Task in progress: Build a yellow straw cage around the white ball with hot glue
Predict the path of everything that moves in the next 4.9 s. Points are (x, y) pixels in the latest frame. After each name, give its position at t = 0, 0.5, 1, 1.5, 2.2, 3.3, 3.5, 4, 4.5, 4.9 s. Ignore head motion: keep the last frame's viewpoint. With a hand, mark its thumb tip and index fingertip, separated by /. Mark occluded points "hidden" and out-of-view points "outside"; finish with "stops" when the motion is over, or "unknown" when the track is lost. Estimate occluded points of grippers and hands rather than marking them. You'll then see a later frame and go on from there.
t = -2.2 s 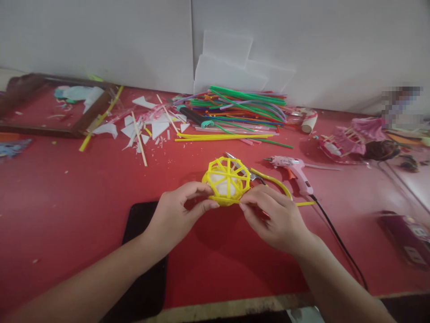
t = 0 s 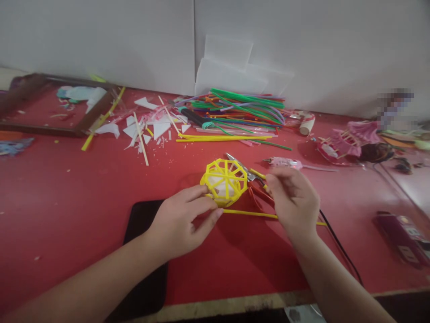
long yellow straw: (262, 215) (261, 218) (307, 226) (308, 226) (308, 227) (308, 226) (308, 226) (309, 206) (313, 191) (243, 194)
left hand: (217, 209)/(215, 213) (219, 212)/(207, 222) (222, 207)/(216, 213) (213, 203)/(208, 203) (217, 203)/(197, 202) (212, 196)/(219, 197) (207, 195)/(219, 196) (202, 191)/(212, 191) stops
right hand: (268, 177)/(270, 176) (261, 181)/(258, 179) (234, 215)/(230, 216) (240, 209)/(233, 210) (239, 206)/(229, 207) (237, 205)/(233, 208) (240, 205)/(231, 207) (246, 196)/(240, 193) (250, 193)/(250, 193) (254, 193)/(249, 194)

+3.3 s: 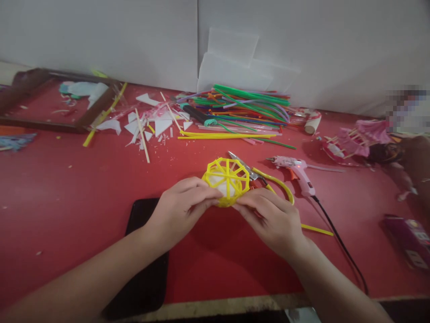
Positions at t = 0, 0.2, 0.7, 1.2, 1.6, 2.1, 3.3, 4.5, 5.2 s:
long yellow straw: (312, 229) (312, 229) (313, 208) (318, 193) (245, 194) (237, 200) (237, 201) (235, 201) (306, 210)
left hand: (214, 195)/(220, 196) (209, 193)/(220, 195) (203, 190)/(213, 190) (204, 190)/(215, 191) (204, 190)/(213, 189) (206, 192)/(217, 189) (208, 193)/(218, 186) (213, 198)/(221, 191) (213, 197)/(220, 194)
right hand: (239, 204)/(235, 208) (241, 205)/(233, 207) (248, 196)/(242, 192) (253, 192)/(252, 193) (256, 193)/(252, 194) (246, 204)/(243, 203) (248, 202)/(243, 204) (245, 201)/(239, 202) (243, 201)/(238, 201)

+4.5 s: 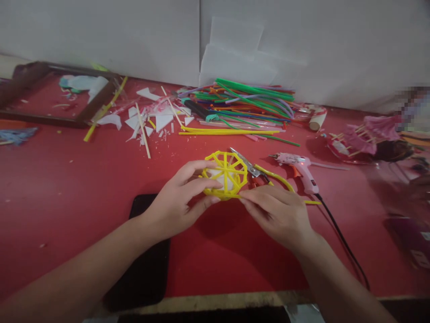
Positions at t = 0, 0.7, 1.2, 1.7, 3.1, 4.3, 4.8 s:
yellow straw cage with white ball: (224, 174) (223, 175) (224, 178) (227, 181) (218, 170) (216, 171) (216, 174)
long yellow straw: (236, 196) (311, 206) (242, 195) (318, 194) (241, 199) (250, 217) (250, 217)
pink hot glue gun: (298, 165) (298, 165) (298, 165) (298, 165) (298, 165) hidden (313, 191)
left hand: (214, 194)/(222, 187) (214, 193)/(221, 190) (212, 193)/(220, 192) (211, 196)/(221, 196) (217, 192)/(203, 150) (216, 191)/(191, 160) (222, 192)/(200, 156)
right hand: (246, 197)/(240, 199) (244, 198)/(239, 198) (247, 195)/(246, 195) (255, 192)/(248, 190) (251, 199)/(249, 203) unknown

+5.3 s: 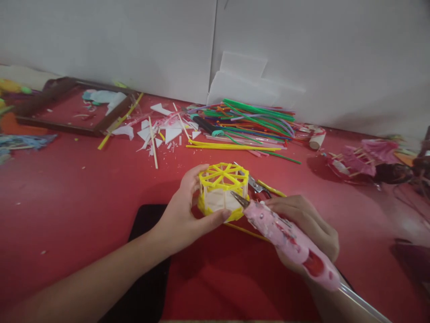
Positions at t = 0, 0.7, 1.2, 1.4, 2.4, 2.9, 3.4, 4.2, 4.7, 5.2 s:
yellow straw cage with white ball: (224, 191) (224, 191) (223, 191) (224, 191) (223, 190) (222, 190) (221, 190) (221, 189) (215, 177) (222, 182)
pink hot glue gun: (289, 240) (285, 238) (286, 239) (288, 238) (292, 234) (294, 232) (297, 230) (301, 227) (327, 173) (298, 183)
left hand: (228, 211)/(207, 169) (229, 211)/(211, 169) (229, 211)/(211, 169) (228, 212)/(211, 169) (229, 210)/(211, 169) (228, 210)/(210, 169) (227, 210)/(209, 168) (227, 211)/(206, 168) (220, 200)/(201, 160) (223, 204)/(206, 161)
right hand: (274, 223)/(268, 213) (273, 227)/(271, 216) (275, 227)/(273, 217) (277, 225)/(273, 218) (283, 226)/(278, 220) (284, 227)/(283, 220) (285, 225)/(283, 218) (288, 224)/(286, 217) (309, 189)/(324, 190) (298, 193)/(314, 208)

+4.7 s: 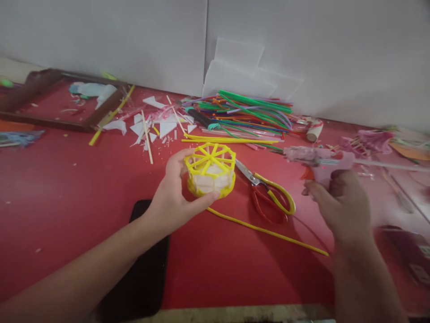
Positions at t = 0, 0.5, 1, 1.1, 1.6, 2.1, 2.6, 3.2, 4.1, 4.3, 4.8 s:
yellow straw cage with white ball: (211, 170) (218, 175) (222, 178) stops
long yellow straw: (267, 231) (267, 231) (222, 218) (223, 227) (245, 211) (306, 212) (237, 209) (238, 197) (305, 204) (305, 204) (237, 196)
pink hot glue gun: (322, 163) (294, 174) stops
left hand: (216, 193)/(196, 153) (219, 198)/(201, 154) (202, 203)/(203, 172) (202, 211)/(211, 198) (213, 207)/(228, 208) (220, 213)/(221, 217) (224, 212)/(214, 214) (214, 202)/(212, 205) (214, 199)/(215, 203) (214, 199)/(214, 202) (216, 204)/(214, 206)
right hand: (304, 180)/(319, 181) (294, 184)/(309, 198) (232, 223)/(229, 228) (238, 223)/(231, 231) (257, 210)/(250, 214) (241, 216)/(234, 222) (248, 209)/(246, 212) (249, 195)/(247, 197) (249, 189)/(237, 187) (249, 189)/(236, 187) (249, 194)/(248, 197)

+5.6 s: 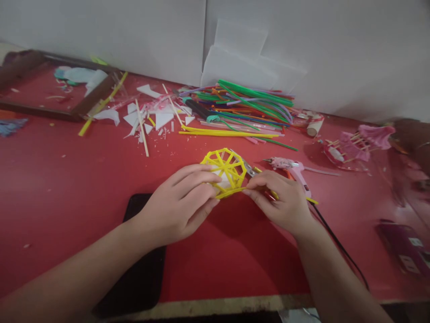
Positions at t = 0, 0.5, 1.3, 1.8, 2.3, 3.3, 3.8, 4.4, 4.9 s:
long yellow straw: (236, 190) (310, 200) stops
left hand: (213, 198)/(214, 201) (212, 196)/(212, 200) (213, 200)/(212, 201) (212, 198)/(212, 199) (212, 197)/(212, 202) (211, 194)/(221, 192) (212, 187)/(220, 188) (209, 187)/(211, 185) (209, 187)/(211, 189)
right hand: (247, 188)/(246, 193) (246, 187)/(237, 183) (244, 190)/(244, 193) (244, 190)/(243, 192) (243, 190)/(235, 185) (245, 188)/(232, 188) (244, 189)/(233, 189) stops

